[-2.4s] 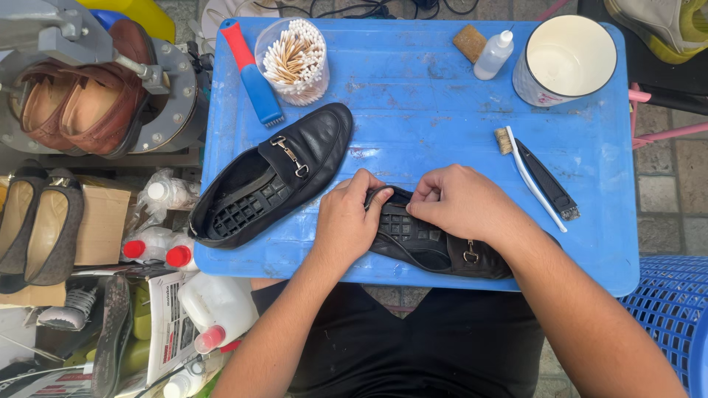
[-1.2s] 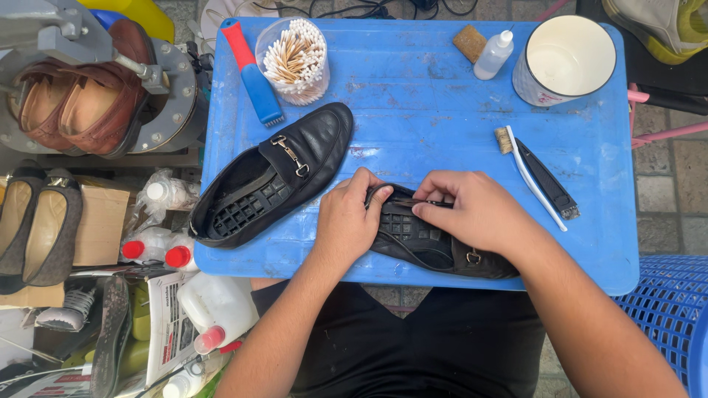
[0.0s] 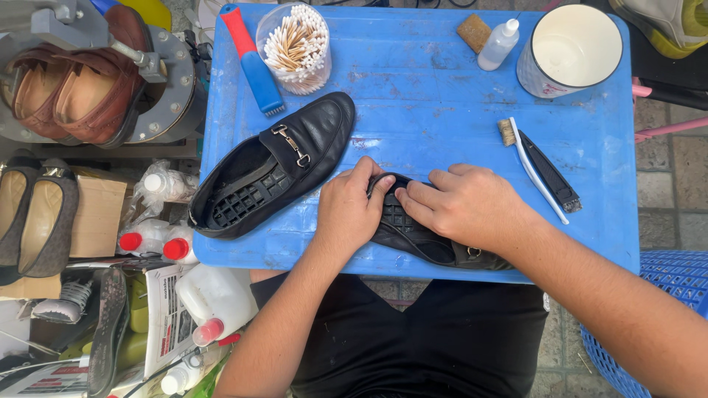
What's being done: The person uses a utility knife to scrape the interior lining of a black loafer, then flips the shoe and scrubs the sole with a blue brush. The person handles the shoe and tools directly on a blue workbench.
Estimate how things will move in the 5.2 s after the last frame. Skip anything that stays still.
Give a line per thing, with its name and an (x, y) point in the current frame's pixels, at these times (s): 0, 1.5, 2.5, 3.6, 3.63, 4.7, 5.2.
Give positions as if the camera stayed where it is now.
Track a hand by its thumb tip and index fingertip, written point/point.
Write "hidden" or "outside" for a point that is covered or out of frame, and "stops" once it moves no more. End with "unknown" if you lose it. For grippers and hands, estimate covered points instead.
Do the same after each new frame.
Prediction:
black leather loafer with metal buckle: (448, 243) (450, 245) (449, 246) (467, 207) (467, 206) (463, 222) (458, 210)
small metal thread snips: hidden hidden hidden (411, 216) (413, 219) (414, 163) hidden
left hand: (391, 178)/(377, 181) (392, 177)/(378, 180) (393, 178)/(379, 180) (392, 176)/(380, 179) (392, 177)/(380, 178) (381, 195)/(381, 182) (383, 194)/(383, 180)
right hand: (427, 207)/(408, 194) (428, 208)/(409, 195) (427, 210)/(406, 195) (426, 235)/(419, 210) (424, 234)/(418, 208) (412, 196)/(419, 177) (423, 216)/(410, 195)

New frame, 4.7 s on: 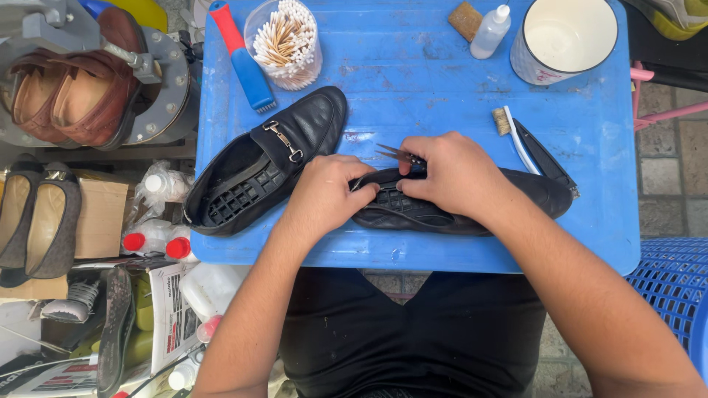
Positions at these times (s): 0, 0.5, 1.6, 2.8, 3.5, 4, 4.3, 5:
black leather loafer with metal buckle: (456, 214) (450, 203) (449, 200) (452, 202) (454, 201) (451, 201) (449, 204) (452, 212)
left hand: (374, 190)/(374, 177) (376, 189)/(375, 175) (374, 186)/(376, 170) (375, 188)/(376, 173) (375, 187)/(375, 172) (374, 186)/(375, 172) (375, 186)/(374, 174) (378, 186)/(378, 164)
right hand: (404, 190)/(410, 171) (414, 209)/(401, 188) (416, 206)/(394, 185) (416, 208)/(394, 189) (409, 206)/(393, 188) (411, 207)/(394, 188) (410, 201)/(399, 184) (395, 194)/(401, 168)

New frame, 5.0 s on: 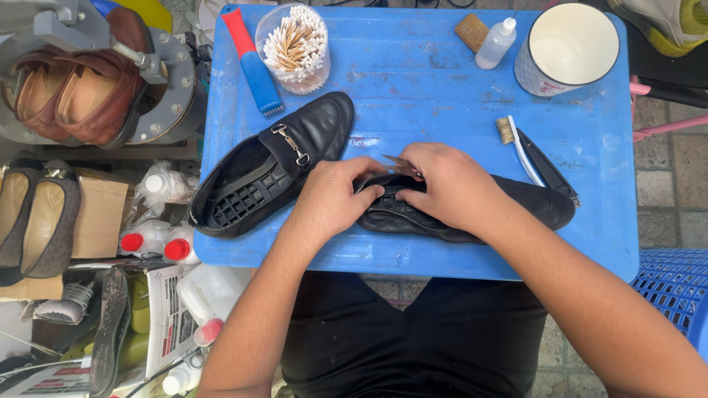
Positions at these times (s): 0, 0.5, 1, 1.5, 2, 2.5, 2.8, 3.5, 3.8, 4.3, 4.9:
black leather loafer with metal buckle: (458, 217) (462, 220) (461, 217) (463, 215) (458, 211) (463, 198) (463, 199) (464, 195) (463, 192) (462, 202) (462, 208)
small metal thread snips: (405, 167) (400, 159) (397, 152) (398, 149) (423, 148) hidden hidden hidden hidden (402, 201) hidden
left hand: (384, 190)/(385, 168) (386, 197)/(382, 177) (383, 190)/(381, 177) (383, 200)/(388, 189) (385, 189)/(386, 178) (387, 187)/(387, 178) (386, 188)/(387, 180) (384, 190)/(384, 180) (384, 189)/(384, 179) (387, 191)/(387, 181) (385, 206)/(391, 191)
right hand: (401, 198)/(408, 172) (399, 190)/(410, 172) (396, 189)/(413, 172) (399, 187)/(415, 170) (402, 165)/(428, 154) (420, 201)/(413, 191) (421, 208)/(419, 201) (425, 205)/(415, 196) (425, 204)/(411, 193) (412, 218)/(409, 192) (425, 212)/(409, 187)

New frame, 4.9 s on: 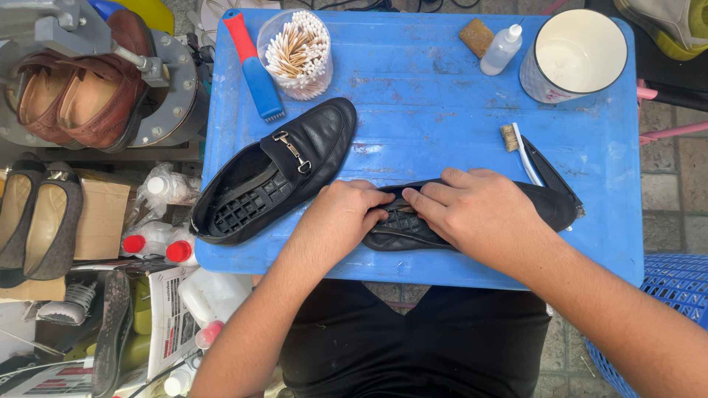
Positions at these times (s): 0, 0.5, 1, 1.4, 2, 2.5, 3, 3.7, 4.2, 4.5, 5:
left hand: (387, 213)/(393, 198) (384, 202)/(388, 196) (383, 201)/(387, 195) (383, 199)/(386, 194) (385, 199)/(389, 195) (383, 199)/(386, 195) (380, 198)/(385, 193) (382, 197)/(389, 193) (379, 197)/(386, 195) (384, 206)/(387, 196) (385, 197)/(388, 190)
right hand: (427, 219)/(411, 194) (432, 223)/(407, 200) (422, 219)/(407, 202) (418, 219)/(405, 199) (428, 225)/(407, 196) (420, 220)/(405, 194) (420, 217)/(401, 192) (413, 218)/(408, 208) (418, 216)/(406, 198) stops

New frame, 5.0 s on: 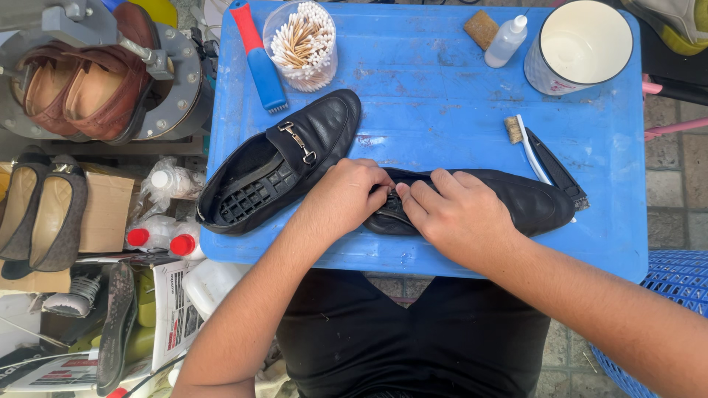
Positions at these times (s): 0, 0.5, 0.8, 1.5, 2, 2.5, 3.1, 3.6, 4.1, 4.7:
black leather loafer with metal buckle: (465, 202) (464, 202) (467, 200) (464, 201) (453, 228) (453, 227) (450, 234) (449, 228) (452, 227) (460, 225)
small metal thread snips: hidden hidden hidden hidden (454, 172) (430, 182) (408, 174) (407, 155) (408, 151) (428, 166)
left hand: (387, 191)/(390, 185) (387, 192)/(388, 185) (388, 193)/(389, 186) (387, 192)/(389, 187) (396, 206)/(399, 188) (398, 172)/(392, 164) (378, 197)/(375, 178) (377, 184)/(374, 175) (380, 189)/(382, 176) (384, 188)/(382, 176)
right hand: (419, 207)/(407, 188) (417, 209)/(404, 189) (421, 205)/(406, 187) (427, 208)/(410, 191) (441, 190)/(440, 158) (430, 196)/(420, 176) (400, 200)/(394, 176) (397, 185)/(414, 171) (399, 186)/(417, 172) (434, 185)/(432, 160)

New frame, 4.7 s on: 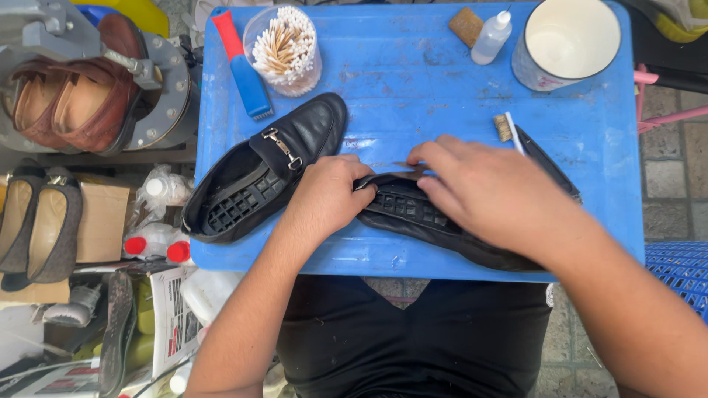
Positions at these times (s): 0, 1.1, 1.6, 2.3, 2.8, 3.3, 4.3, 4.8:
small metal thread snips: (414, 169) (391, 200) (387, 199) hidden hidden hidden hidden hidden
right hand: (420, 188)/(417, 163) (398, 216)/(401, 195) (399, 220)/(404, 197) (400, 214)/(395, 190) (422, 201)/(397, 186) (414, 203)/(409, 196) (413, 203)/(397, 189) (409, 211)/(398, 198)

